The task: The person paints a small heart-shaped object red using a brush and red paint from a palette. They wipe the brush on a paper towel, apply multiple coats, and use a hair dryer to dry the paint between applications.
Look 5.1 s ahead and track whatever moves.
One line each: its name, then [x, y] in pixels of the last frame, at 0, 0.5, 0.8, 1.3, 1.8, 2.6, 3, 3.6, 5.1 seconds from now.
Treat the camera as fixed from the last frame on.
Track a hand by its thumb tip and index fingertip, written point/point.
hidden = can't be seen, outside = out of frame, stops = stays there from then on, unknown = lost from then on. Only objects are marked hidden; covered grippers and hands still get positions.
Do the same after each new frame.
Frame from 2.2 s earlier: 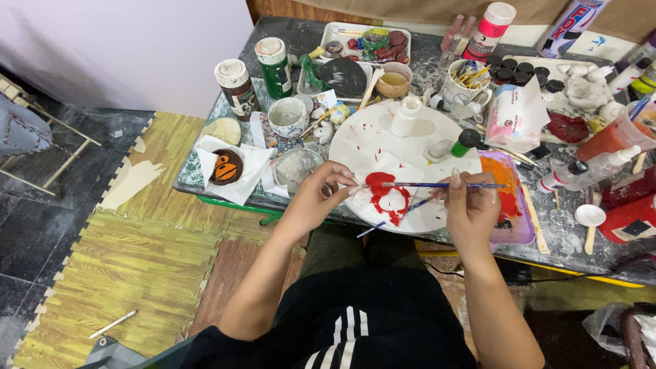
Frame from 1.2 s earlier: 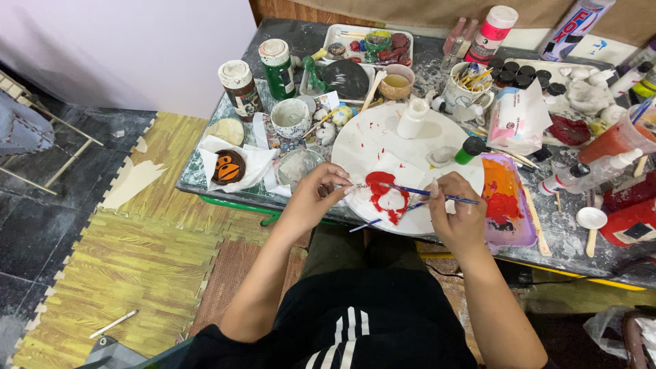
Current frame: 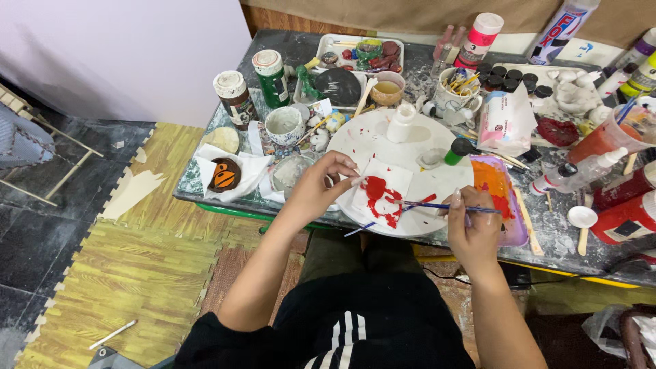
red heart keychain: [374, 187] [371, 180] [373, 165] [377, 159] [388, 179] [367, 187] [371, 185] [376, 182] [379, 183]
blue paintbrush: [447, 207] [420, 225] [409, 228] [441, 208] [470, 199] [421, 241] [417, 243] [540, 238] [435, 241]
left hand: [355, 182]/[351, 168] [362, 158]/[357, 145] [367, 142]/[362, 129] [380, 133]/[371, 118] [387, 157]/[384, 140] [363, 173]/[356, 157] [375, 167]/[368, 152] [384, 163]/[377, 147] [383, 158]/[376, 141]
right hand: [456, 197]/[459, 200] [417, 220]/[428, 222] [412, 236]/[424, 235] [448, 210]/[451, 211] [491, 207]/[499, 208] [422, 242]/[434, 244] [424, 250]/[440, 254] [550, 237]/[556, 244] [441, 243]/[452, 249]

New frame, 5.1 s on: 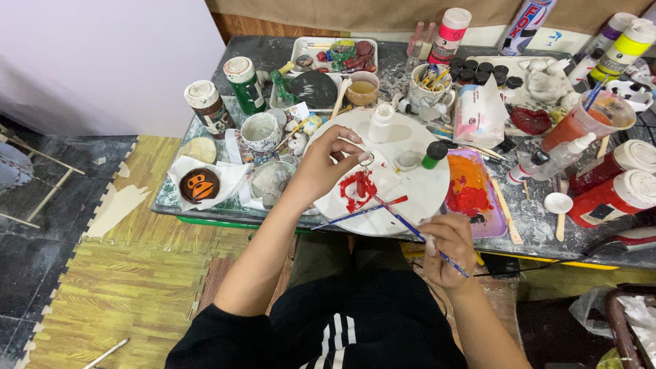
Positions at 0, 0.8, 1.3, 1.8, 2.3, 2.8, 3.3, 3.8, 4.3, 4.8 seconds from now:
red heart keychain: [362, 182] [362, 179] [365, 180] [361, 176] [361, 175] [360, 175] [360, 176] [358, 176] [364, 173] [360, 160]
blue paintbrush: [420, 236] [411, 227] [413, 246] [414, 222] [412, 222] [415, 223] [412, 221] [414, 228] [430, 195] [413, 202]
left hand: [364, 157]/[356, 141] [366, 157]/[356, 140] [366, 154]/[357, 138] [363, 153]/[353, 137] [362, 152]/[353, 137] [361, 152]/[352, 137] [360, 152]/[352, 137] [359, 153]/[349, 138] [363, 155]/[360, 138] [357, 140]/[354, 123]
right hand: [426, 238]/[437, 242] [416, 233]/[423, 234] [416, 254]/[424, 254] [418, 228]/[430, 231] [421, 232]/[432, 235] [420, 228]/[429, 230] [418, 226]/[427, 230] [422, 231]/[430, 235] [446, 199]/[448, 201] [424, 203]/[425, 203]

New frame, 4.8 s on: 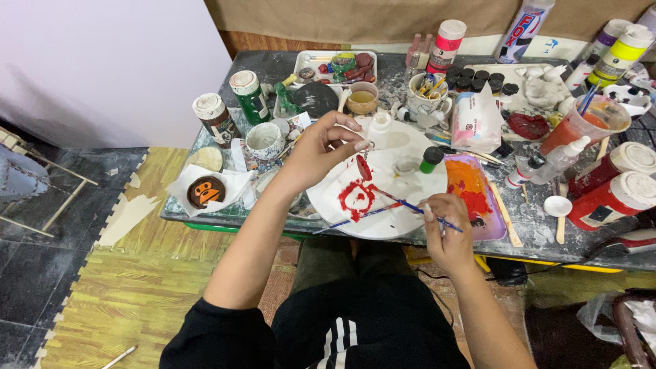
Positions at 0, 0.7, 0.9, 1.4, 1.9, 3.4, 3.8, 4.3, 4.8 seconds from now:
red heart keychain: [363, 167] [364, 168] [367, 171] [385, 170] [391, 168] [388, 170] [390, 176] [386, 185] [380, 189]
blue paintbrush: [415, 208] [454, 206] [443, 207] [437, 205] [453, 213] [480, 222] [465, 237] [449, 239] [456, 251]
left hand: [359, 148]/[356, 131] [364, 148]/[360, 129] [369, 150]/[366, 131] [378, 146]/[372, 126] [384, 138]/[376, 116] [389, 148]/[386, 125] [391, 152]/[387, 130] [390, 155]/[384, 134] [387, 165]/[381, 143]
right hand: [426, 209]/[427, 210] [474, 212]/[481, 217] [462, 209]/[468, 216] [468, 207]/[465, 219] [485, 219]/[482, 225] [518, 238]/[515, 247] [492, 255]/[504, 255] [466, 254]/[480, 258] [478, 261]/[489, 265]

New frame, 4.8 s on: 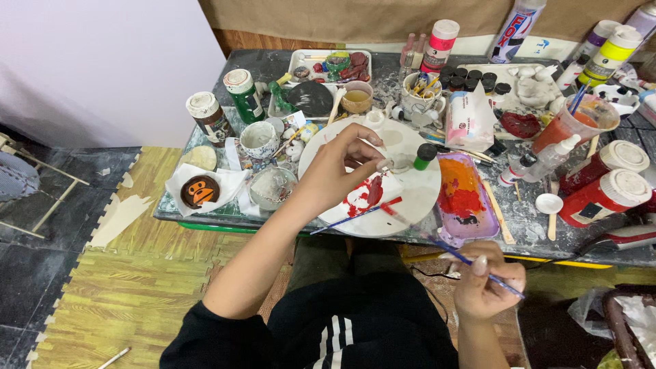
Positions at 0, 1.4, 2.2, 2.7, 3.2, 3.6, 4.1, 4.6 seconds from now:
red heart keychain: [375, 190] [366, 192] [367, 189] [369, 187] [369, 183] [364, 182] [367, 185] [358, 180]
blue paintbrush: [451, 250] [439, 217] [424, 228] [422, 226] [426, 221] [426, 231] [423, 232] [410, 245]
left hand: [382, 165]/[376, 144] [367, 171]/[362, 154] [368, 164]/[362, 149] [370, 159]/[363, 145] [370, 156]/[363, 142] stops
right hand: [473, 260]/[483, 264] [461, 226]/[470, 233] [436, 233]/[445, 239] [431, 229]/[440, 239] [438, 229]/[443, 234] [442, 230]/[438, 235] [436, 233]/[443, 242] [421, 241]/[425, 252]

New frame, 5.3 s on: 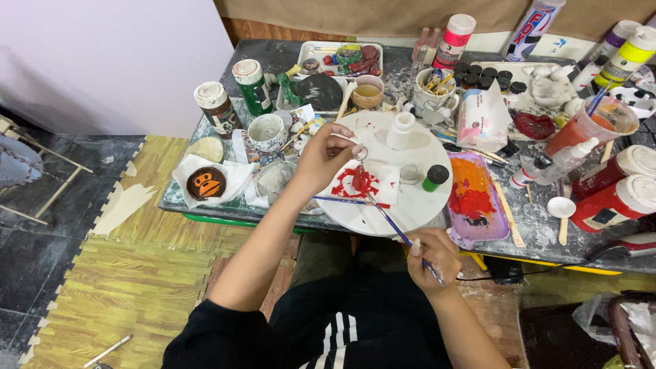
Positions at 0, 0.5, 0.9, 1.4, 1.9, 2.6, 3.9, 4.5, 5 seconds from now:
red heart keychain: [360, 178] [351, 172] [345, 169] [343, 172] [343, 172] [343, 172] [341, 170] [344, 176] [345, 180]
blue paintbrush: [404, 238] [412, 229] [390, 214] [385, 218] [401, 218] [405, 210] [390, 196] [403, 196] [391, 201]
left hand: [356, 150]/[349, 137] [345, 146]/[337, 134] [335, 145]/[327, 132] [329, 147]/[321, 136] [328, 147]/[321, 135] [327, 147]/[320, 135] [328, 148]/[320, 136] [328, 151]/[320, 140] [329, 155]/[322, 143]
right hand: [413, 237]/[422, 250] [423, 232]/[432, 238] [395, 214]/[403, 221] [387, 221]/[398, 227] [401, 218]/[412, 223] [413, 211]/[424, 218] [401, 197]/[409, 205] [410, 192]/[415, 201] [402, 199]/[408, 207]

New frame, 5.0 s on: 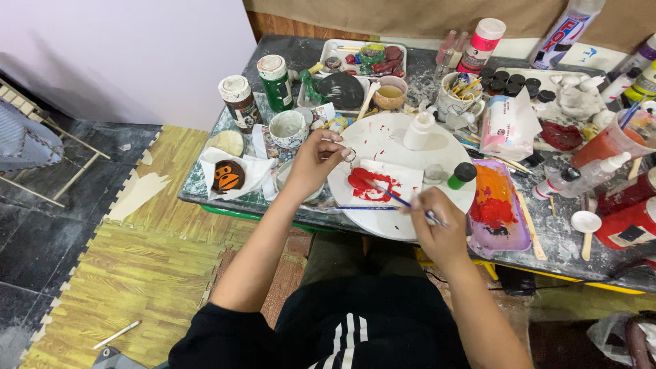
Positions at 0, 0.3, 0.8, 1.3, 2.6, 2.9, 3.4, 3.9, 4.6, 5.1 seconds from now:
red heart keychain: [360, 179] [361, 180] [366, 189] [379, 196] [396, 206] [399, 207] [400, 206] [400, 206] [397, 205] [394, 205]
blue paintbrush: [407, 204] [407, 195] [420, 205] [462, 205] [470, 193] [477, 199] [458, 206] [432, 202] [465, 195] [478, 195]
left hand: [345, 154]/[339, 141] [346, 155]/[339, 143] [342, 172]/[335, 160] [344, 192]/[337, 180] [364, 225]/[357, 213] [365, 224]/[358, 213] [366, 227]/[360, 214] [368, 227]/[360, 215] [365, 226]/[359, 214] [361, 225]/[354, 213]
right hand: [418, 202]/[424, 211] [413, 194]/[416, 201] [432, 201]/[436, 209] [469, 195]/[471, 204] [488, 176]/[488, 190] [486, 186]/[491, 200] [462, 198]/[469, 206] [423, 201]/[434, 202] [469, 184]/[477, 195] [486, 185]/[491, 197]

